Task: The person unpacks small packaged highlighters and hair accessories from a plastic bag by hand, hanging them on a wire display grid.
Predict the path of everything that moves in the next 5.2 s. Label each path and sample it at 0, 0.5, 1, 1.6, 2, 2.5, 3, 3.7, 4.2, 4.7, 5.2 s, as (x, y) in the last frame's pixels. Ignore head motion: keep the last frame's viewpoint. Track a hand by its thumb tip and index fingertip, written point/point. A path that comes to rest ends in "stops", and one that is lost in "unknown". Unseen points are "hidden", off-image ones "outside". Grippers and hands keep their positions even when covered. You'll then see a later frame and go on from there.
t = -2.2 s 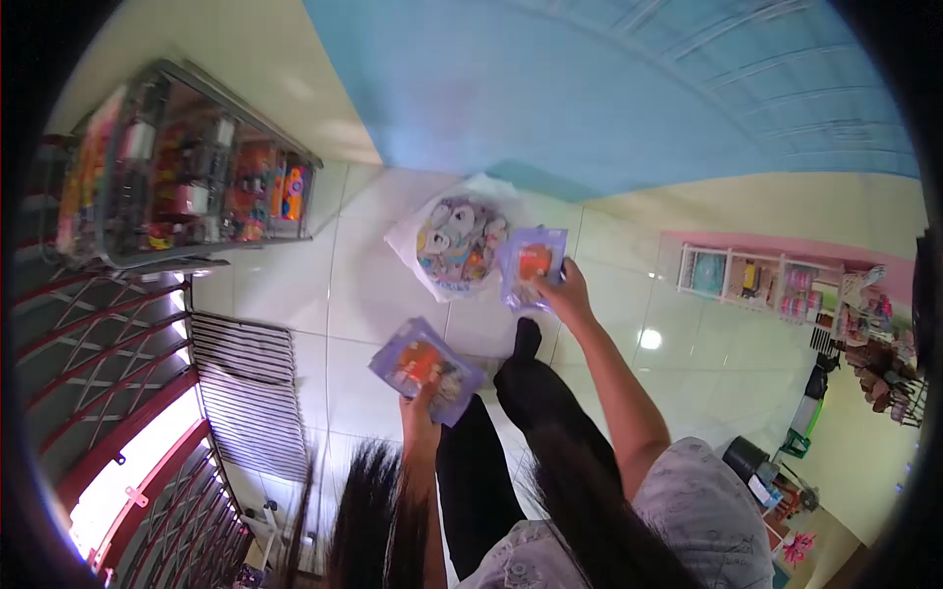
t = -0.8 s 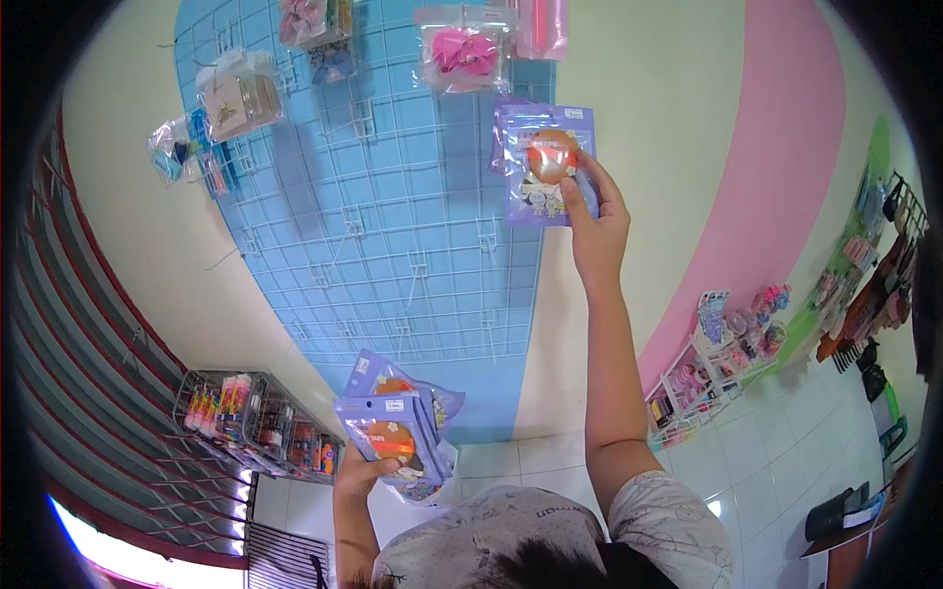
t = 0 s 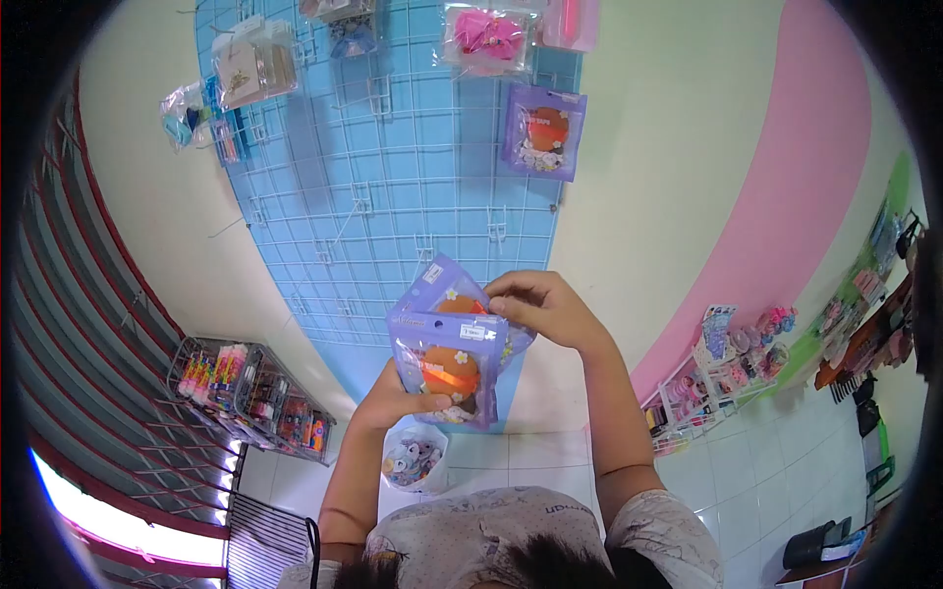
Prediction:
purple zip packet: (464, 302) (575, 157) (547, 138) (545, 138) (545, 138) hidden hidden hidden hidden hidden hidden
purple zip packet: (446, 368) (419, 372) (427, 351) (446, 321) (459, 293) (573, 147) (560, 143) hidden hidden hidden hidden
purple zip packet: hidden hidden hidden hidden (408, 333) (438, 341) (446, 344) (578, 158) (558, 153) (557, 138) hidden
purple zip packet: hidden hidden hidden hidden hidden hidden hidden (419, 315) (428, 321) (523, 236) (572, 149)
left hand: (449, 402)/(446, 348) (426, 400)/(424, 358) (435, 369)/(433, 339) (429, 339)/(432, 313) (406, 327)/(415, 310) (417, 329)/(424, 318) (427, 331)/(435, 317) (427, 326)/(421, 305) (433, 332)/(432, 311) (423, 321)/(437, 302) (399, 358)/(408, 344)
right hand: (491, 304)/(486, 305) (622, 163)/(617, 160) (588, 149)/(599, 147) (478, 296)/(483, 277) (474, 281)/(483, 273) (594, 143)/(610, 147) (574, 157)/(593, 156) (608, 147)/(609, 155) (580, 143)/(596, 149) (538, 217)/(537, 215) (580, 126)/(580, 146)

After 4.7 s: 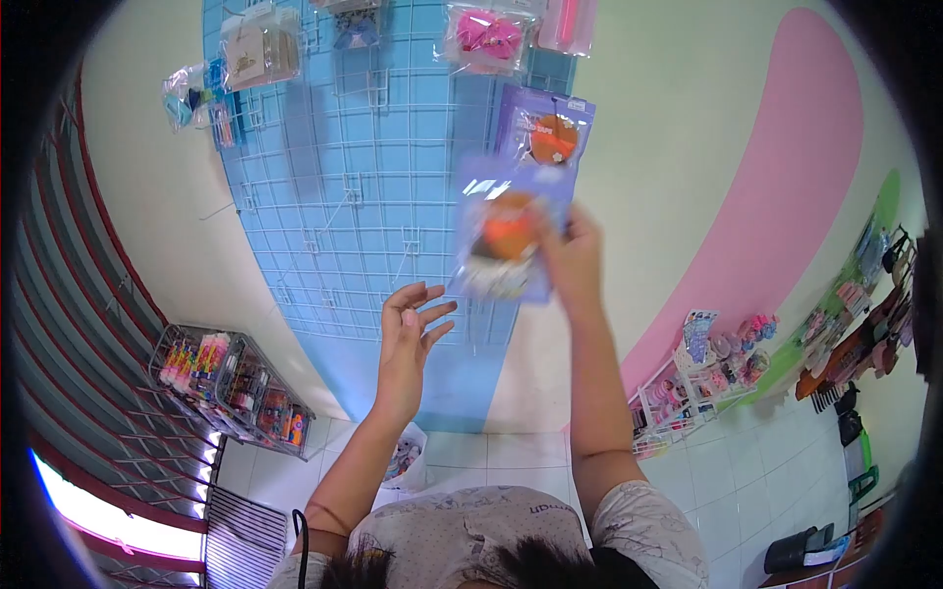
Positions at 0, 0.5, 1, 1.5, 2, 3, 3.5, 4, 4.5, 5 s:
purple zip packet: (510, 231) (554, 150) (545, 145) stops
clear packet of small accessories: hidden hidden hidden hidden hidden hidden (368, 453) (355, 448) (342, 415) (460, 300)
left hand: (410, 305)/(424, 289) (384, 344)/(393, 331) (273, 417)/(279, 410) (307, 490)/(311, 489) (350, 455)/(344, 446) (344, 448)/(348, 441) (345, 449)/(348, 442) (355, 457)/(351, 448) (342, 424)/(338, 416) (434, 306)/(445, 299)
right hand: (527, 209)/(525, 209) (571, 126)/(570, 146) (534, 350)/(531, 356) (391, 474)/(396, 473) (344, 454)/(346, 448) (371, 449)/(371, 446) (373, 455)/(374, 452) (361, 451)/(362, 446) (353, 413)/(359, 416) (482, 291)/(480, 300)

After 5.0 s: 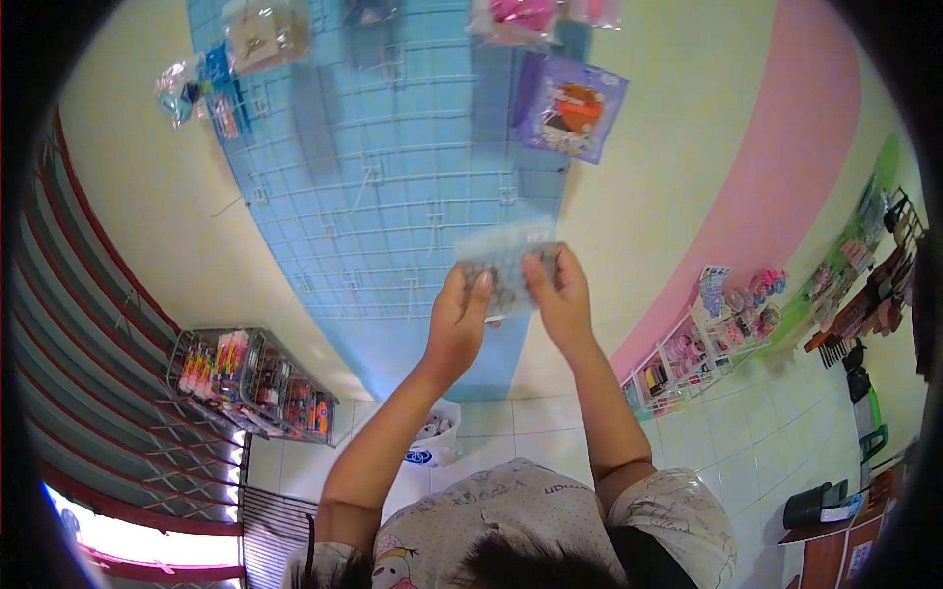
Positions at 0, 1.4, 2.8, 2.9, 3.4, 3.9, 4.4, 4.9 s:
clear packet of small accessories: (505, 268) (581, 107) stops
carded yellow round mirror: hidden hidden (412, 443) (420, 444) (436, 443) (431, 446) (428, 440) (415, 470)
left hand: (486, 276)/(493, 268) (491, 216)/(487, 209) (391, 468)/(393, 467) (391, 463)/(394, 462) (397, 464)/(401, 463) (397, 466)/(401, 466) (397, 464)/(395, 461) (410, 463)/(406, 458)
right hand: (534, 257)/(530, 267) (617, 186)/(608, 188) (406, 437)/(410, 432) (416, 434)/(418, 429) (427, 436)/(432, 419) (426, 439)/(432, 419) (422, 439)/(419, 433) (393, 431)/(393, 429)

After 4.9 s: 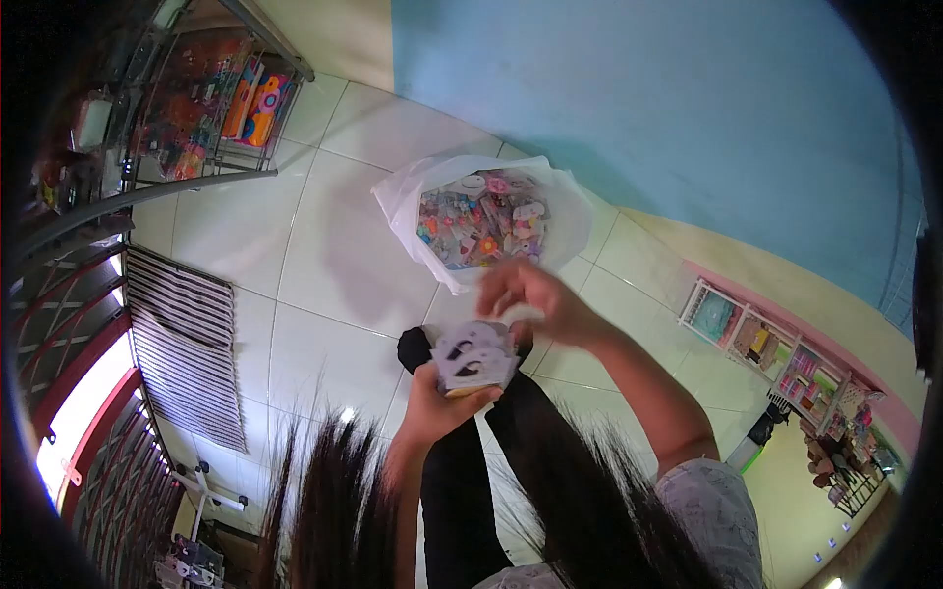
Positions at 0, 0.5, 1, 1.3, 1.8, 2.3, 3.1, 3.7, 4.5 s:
carded yellow round mirror: (474, 365) (398, 378) (354, 460) outside hidden hidden hidden hidden hidden
card of colorful hair accessories: hidden hidden (574, 294) outside hidden hidden hidden hidden hidden
left hand: (494, 395)/(478, 358) (411, 382)/(392, 368) (368, 455)/(351, 427) outside unknown
right hand: (501, 319)/(493, 297) (469, 199)/(467, 186) (575, 301)/(585, 282) unknown

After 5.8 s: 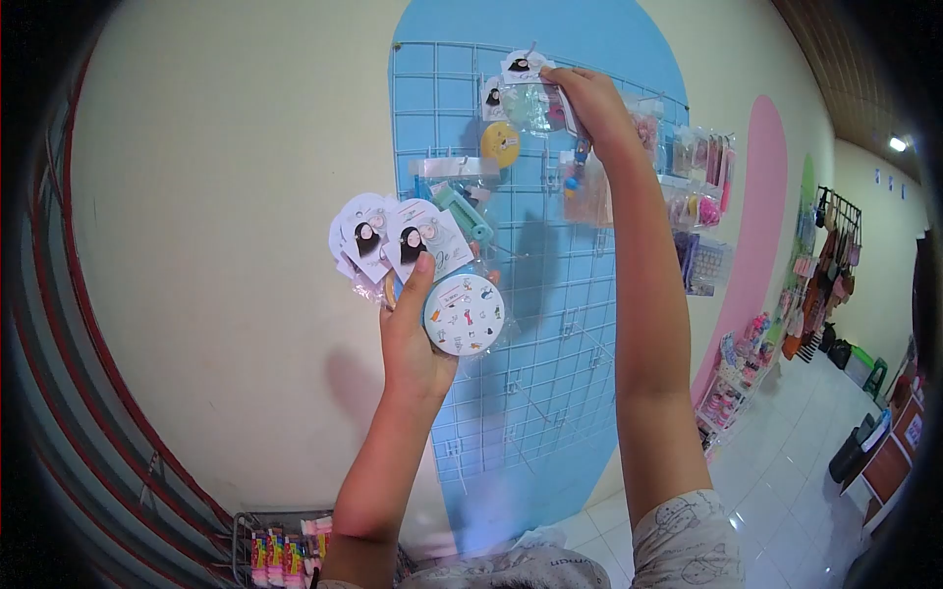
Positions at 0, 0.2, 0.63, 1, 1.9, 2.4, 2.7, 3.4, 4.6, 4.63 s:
carded mint green round mirror: (530, 94) (506, 120) (497, 125) hidden hidden hidden hidden hidden hidden hidden
carded white patterned round mirror: (448, 286) (457, 286) (460, 271) (515, 126) (496, 127) (496, 127) (496, 127) hidden hidden hidden
carded blue round mirror: (368, 240) (378, 239) (376, 221) (417, 241) (442, 251) (503, 153) (540, 92) (508, 127) hidden hidden
carded yellow round mirror: hidden hidden hidden hidden (385, 253) (428, 248) (429, 246) (455, 230) (508, 126) (508, 126)
carded white patterned round mirror: hidden hidden hidden hidden hidden hidden hidden (383, 223) (476, 248) (476, 248)
card of colorful hair accessories: (575, 144) (558, 165) (555, 306) (577, 198) (559, 173) (558, 222) (591, 163) (570, 216) (574, 181) (576, 189)
left hand: (426, 255)/(430, 231) (438, 256)/(441, 232) (425, 236)/(431, 217) (391, 239)/(422, 213) (416, 253)/(426, 232) (399, 242)/(427, 213) (408, 237)/(434, 211) (431, 228)/(440, 210) (462, 222)/(484, 212) (462, 222)/(483, 212)
right hand: (546, 71)/(544, 89) (523, 103)/(537, 111) (460, 235)/(477, 223) (529, 100)/(531, 112) (558, 84)/(572, 90) (520, 123)/(522, 137) (555, 74)/(553, 90) (519, 123)/(531, 138) (534, 96)/(546, 101) (527, 111)/(538, 115)

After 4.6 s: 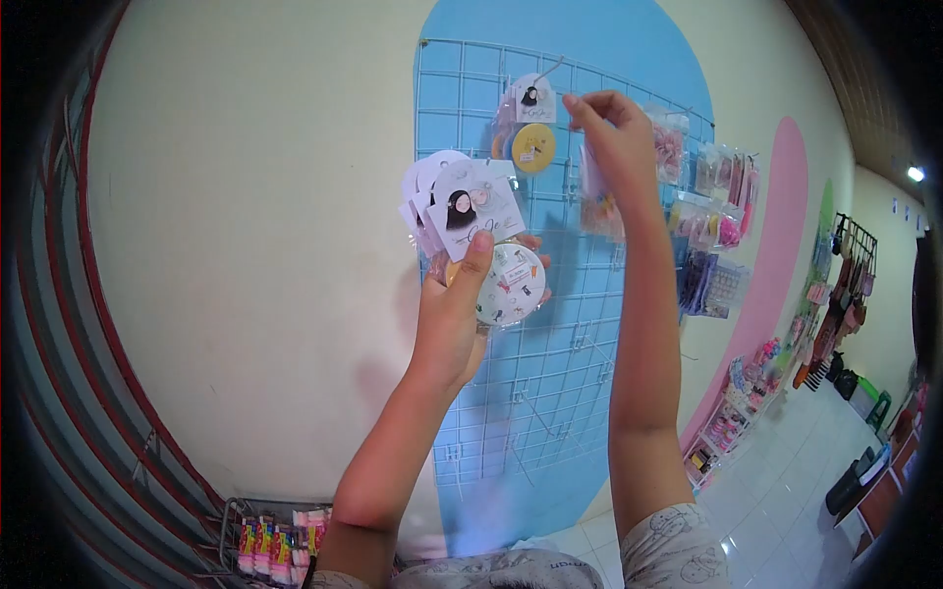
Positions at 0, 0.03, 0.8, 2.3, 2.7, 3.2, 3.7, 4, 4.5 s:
carded white patterned round mirror: (492, 253) (492, 253) (557, 115) hidden hidden hidden hidden hidden hidden
carded yellow round mirror: hidden hidden (475, 225) (540, 129) (518, 138) (518, 138) (518, 138) (518, 138) hidden
carded blue round mirror: hidden hidden (409, 202) (476, 234) (545, 138) (562, 127) (548, 132) (548, 132) hidden
card of colorful hair accessories: (597, 191) (599, 200) (605, 152) (592, 162) (597, 201) (610, 169) (579, 94) (573, 103) (542, 182)
left hand: (479, 225)/(503, 217) (480, 225)/(502, 217) (451, 211)/(483, 204) (466, 214)/(506, 215) (526, 172)/(534, 170) (499, 283)/(515, 278) (479, 306)/(496, 307) (466, 315)/(484, 315) (530, 170)/(537, 171)
right hand: (561, 101)/(573, 107) (554, 115)/(564, 121) (576, 79)/(575, 89) (566, 85)/(578, 92) (564, 89)/(566, 114) (573, 85)/(576, 108) (576, 21)/(574, 24) (556, 23)/(568, 39) (538, 69)/(539, 97)

